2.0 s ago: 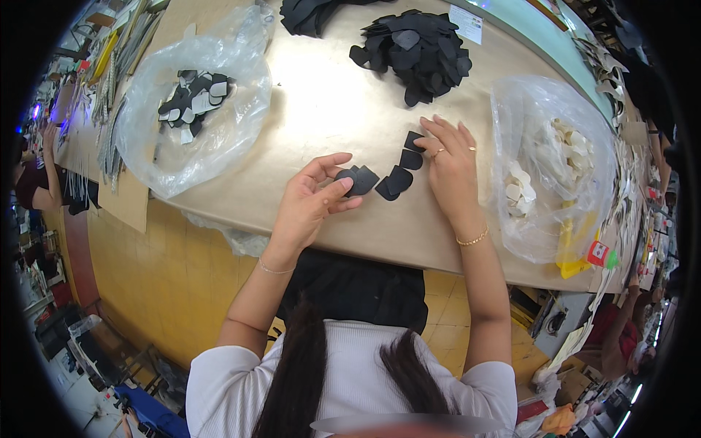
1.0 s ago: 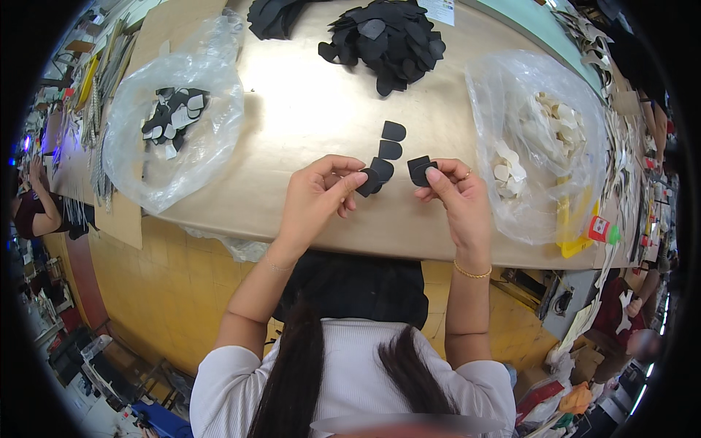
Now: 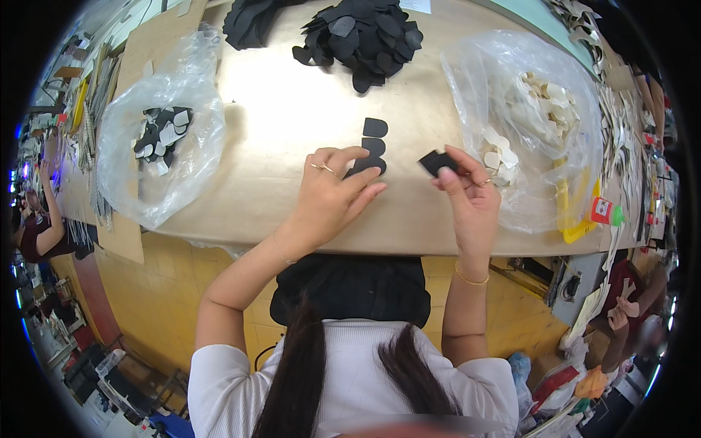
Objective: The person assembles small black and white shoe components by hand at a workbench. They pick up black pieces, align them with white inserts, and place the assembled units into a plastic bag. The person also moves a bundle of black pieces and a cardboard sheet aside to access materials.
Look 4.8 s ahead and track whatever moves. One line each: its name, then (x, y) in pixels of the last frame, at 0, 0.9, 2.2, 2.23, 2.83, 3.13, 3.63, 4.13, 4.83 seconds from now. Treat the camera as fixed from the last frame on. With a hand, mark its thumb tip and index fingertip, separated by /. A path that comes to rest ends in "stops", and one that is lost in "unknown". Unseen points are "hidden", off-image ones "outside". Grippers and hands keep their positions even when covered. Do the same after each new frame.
black rounded piece: (438, 163) (377, 200) (353, 184) stops
small bunch of black pieces: hidden hidden (353, 78) (354, 79) (330, 124) (333, 114) (330, 110) (327, 117) (314, 157)
black rounded piece: hidden hidden hidden hidden (392, 124) (372, 129) (371, 130) (368, 146) (368, 146)
left hand: (375, 181)/(374, 165) (361, 177)/(370, 186) (366, 88)/(351, 78) (369, 81)/(353, 74) (324, 114)/(324, 107) (325, 104)/(334, 90) (324, 99)/(324, 88) (332, 98)/(330, 96) (319, 136)/(325, 136)
right hand: (441, 172)/(443, 152) (395, 203)/(399, 195) (379, 75)/(384, 65) (379, 72)/(385, 65) (395, 126)/(393, 118) (374, 138)/(372, 121) (374, 140)/(375, 123) (366, 99)/(350, 73) (379, 101)/(373, 94)

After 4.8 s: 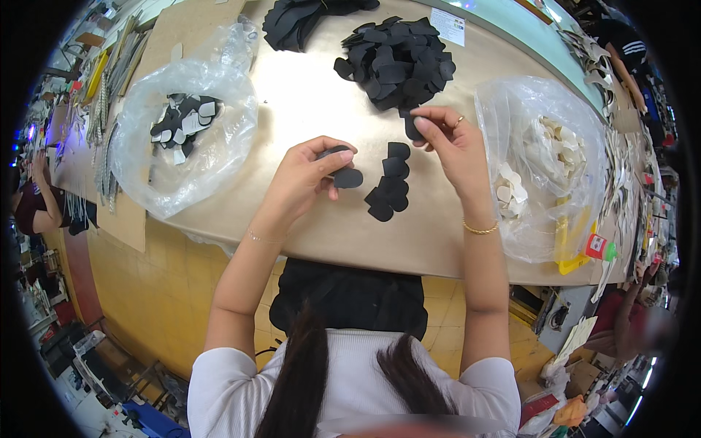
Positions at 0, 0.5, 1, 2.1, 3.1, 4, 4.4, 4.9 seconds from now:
small bunch of black pieces: (343, 171) (358, 189) (360, 208) (373, 222) stops
black rounded piece: (415, 127) (395, 152) stops
black rounded piece: hidden (379, 202) (382, 200) (416, 199) hidden hidden hidden hidden
small bunch of black pieces: hidden hidden hidden hidden (395, 76) (346, 150) (336, 167) (340, 195)
black rounded piece: hidden hidden hidden hidden hidden (360, 180) (413, 156) (460, 163)
left hand: (350, 151)/(354, 151) (349, 175)/(360, 170) (356, 200)/(355, 189) (364, 236)/(386, 221) (385, 84)/(391, 62) (341, 139)/(343, 137) (330, 155)/(335, 150) (345, 197)/(336, 184)
right hand: (411, 126)/(405, 119) (379, 192)/(377, 184) (390, 194)/(390, 186) (421, 197)/(418, 179) (404, 92)/(408, 58) (367, 155)/(368, 160) (426, 161)/(425, 160) (469, 165)/(472, 156)

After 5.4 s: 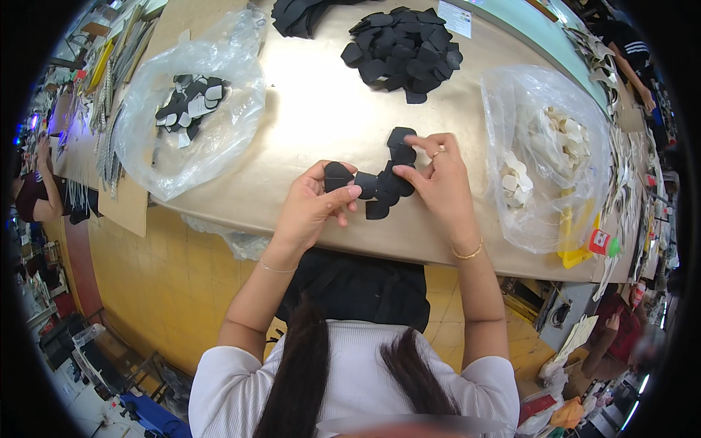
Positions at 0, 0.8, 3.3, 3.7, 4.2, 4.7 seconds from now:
small bunch of black pieces: (346, 181) (378, 213) (387, 199) stops
black rounded piece: hidden hidden hidden hidden (424, 70) (436, 110)
small bunch of black pieces: hidden hidden hidden hidden (402, 70) (399, 111)
left hand: (357, 188)/(352, 169) (365, 222)/(369, 212) unknown
right hand: (403, 167)/(407, 146) (381, 214)/(384, 198) (422, 80)/(428, 67) (415, 80)/(423, 67) (421, 79)/(430, 66) (436, 119)/(435, 111)

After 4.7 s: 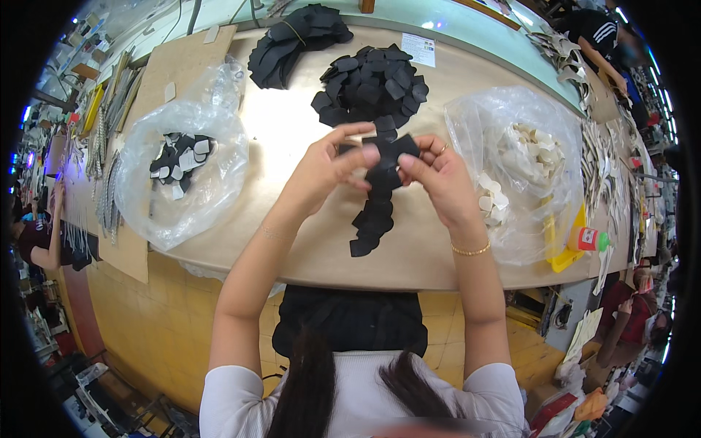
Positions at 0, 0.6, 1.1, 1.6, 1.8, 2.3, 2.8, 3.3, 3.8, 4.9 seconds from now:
black rounded piece: (404, 148) (381, 196) hidden hidden hidden hidden hidden hidden hidden hidden
small bunch of black pieces: (370, 153) (338, 216) (343, 235) (343, 224) (347, 239) (328, 233) (342, 242) (345, 237) (360, 247) (366, 241)
black rounded piece: hidden hidden (361, 226) (388, 227) (386, 219) (394, 204) hidden hidden hidden hidden
left hand: (371, 155)/(373, 135) (346, 225)/(346, 217) (355, 233)/(359, 235) (342, 215)/(355, 218) (357, 233)/(364, 233) (327, 229)/(325, 225) (347, 237)/(353, 236) (340, 240)/(343, 224) (353, 255)/(354, 248) (362, 186)/(359, 163)
right hand: (404, 157)/(404, 148) (388, 198)/(391, 188) (365, 233)/(360, 215) (389, 220)/(388, 213) (386, 220)/(385, 213) (408, 213)/(403, 207) (365, 243)/(362, 220) (384, 226)/(384, 214) (385, 223)/(387, 213) (391, 153)/(394, 141)

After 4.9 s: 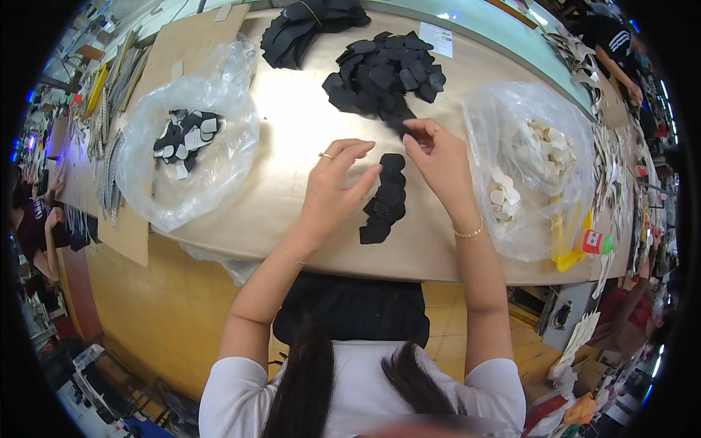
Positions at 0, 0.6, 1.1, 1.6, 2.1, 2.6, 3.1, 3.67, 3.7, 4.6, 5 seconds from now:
black rounded piece: (403, 124) (414, 164) (391, 189) (391, 182) hidden hidden hidden hidden hidden hidden hidden
black rounded piece: hidden (381, 184) (364, 214) (377, 209) (377, 209) (377, 209) hidden hidden hidden hidden hidden
black rounded piece: hidden (406, 120) (406, 120) (406, 120) (425, 159) (387, 166) (391, 171) (391, 171) (391, 171) hidden hidden
small bunch of black pieces: hidden hidden hidden hidden hidden (394, 118) (397, 136) (391, 131) (391, 132) (404, 144) (396, 160)
left hand: (375, 172)/(373, 148) (373, 187)/(376, 177) (355, 213)/(355, 200) (365, 228)/(356, 204) (392, 144)/(392, 126) (393, 127)/(381, 119) (394, 140)/(394, 124) (382, 130)/(382, 125) (381, 130)/(380, 124) (396, 147)/(402, 141) (390, 161)/(395, 168)
right hand: (405, 140)/(409, 128) (420, 169)/(417, 164) (400, 185)/(405, 171) (396, 122)/(408, 109) (428, 157)/(425, 148) (393, 174)/(396, 156) (400, 122)/(409, 105) (426, 135)/(425, 125) (429, 138)/(429, 126) (412, 152)/(413, 115) (408, 182)/(403, 169)

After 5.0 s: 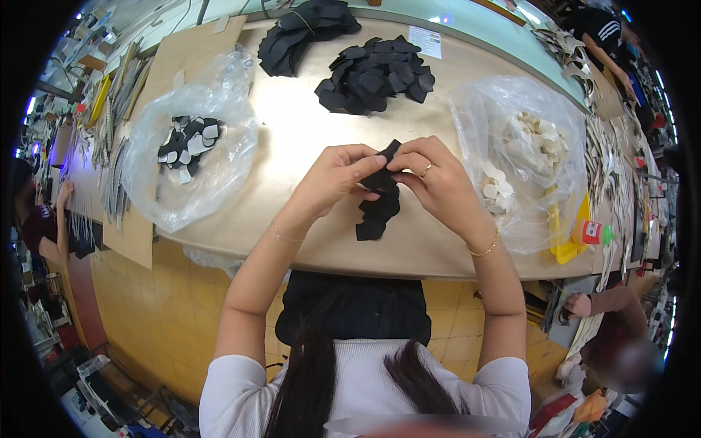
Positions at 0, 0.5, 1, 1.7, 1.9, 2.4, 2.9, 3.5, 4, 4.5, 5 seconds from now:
small bunch of black pieces: (387, 157) (347, 172) (341, 197) (341, 230) (350, 236) (371, 229) stops
black rounded piece: hidden hidden (348, 168) (348, 168) (348, 168) (348, 168) (351, 170) (379, 188) hidden hidden hidden
white insert piece: hidden hidden hidden hidden hidden hidden hidden hidden hidden (489, 165) (448, 209)
left hand: (382, 159)/(387, 166) (340, 155)/(349, 164) (332, 198)/(334, 188) (336, 230)/(336, 225) (344, 237)/(343, 229) (356, 232)/(341, 217) (348, 175)/(345, 164) (379, 225)/(384, 195) (393, 246)/(408, 191) (403, 237)/(419, 171) (407, 227)/(410, 181)
right hand: (400, 178)/(394, 165) (407, 199)/(403, 194) (374, 184)/(367, 169) (391, 224)/(392, 217) (393, 221)/(397, 216) (409, 220)/(412, 215) (417, 217)/(420, 212) (422, 213)/(424, 209) (501, 198)/(503, 192) (492, 167)/(488, 156) (452, 218)/(453, 213)

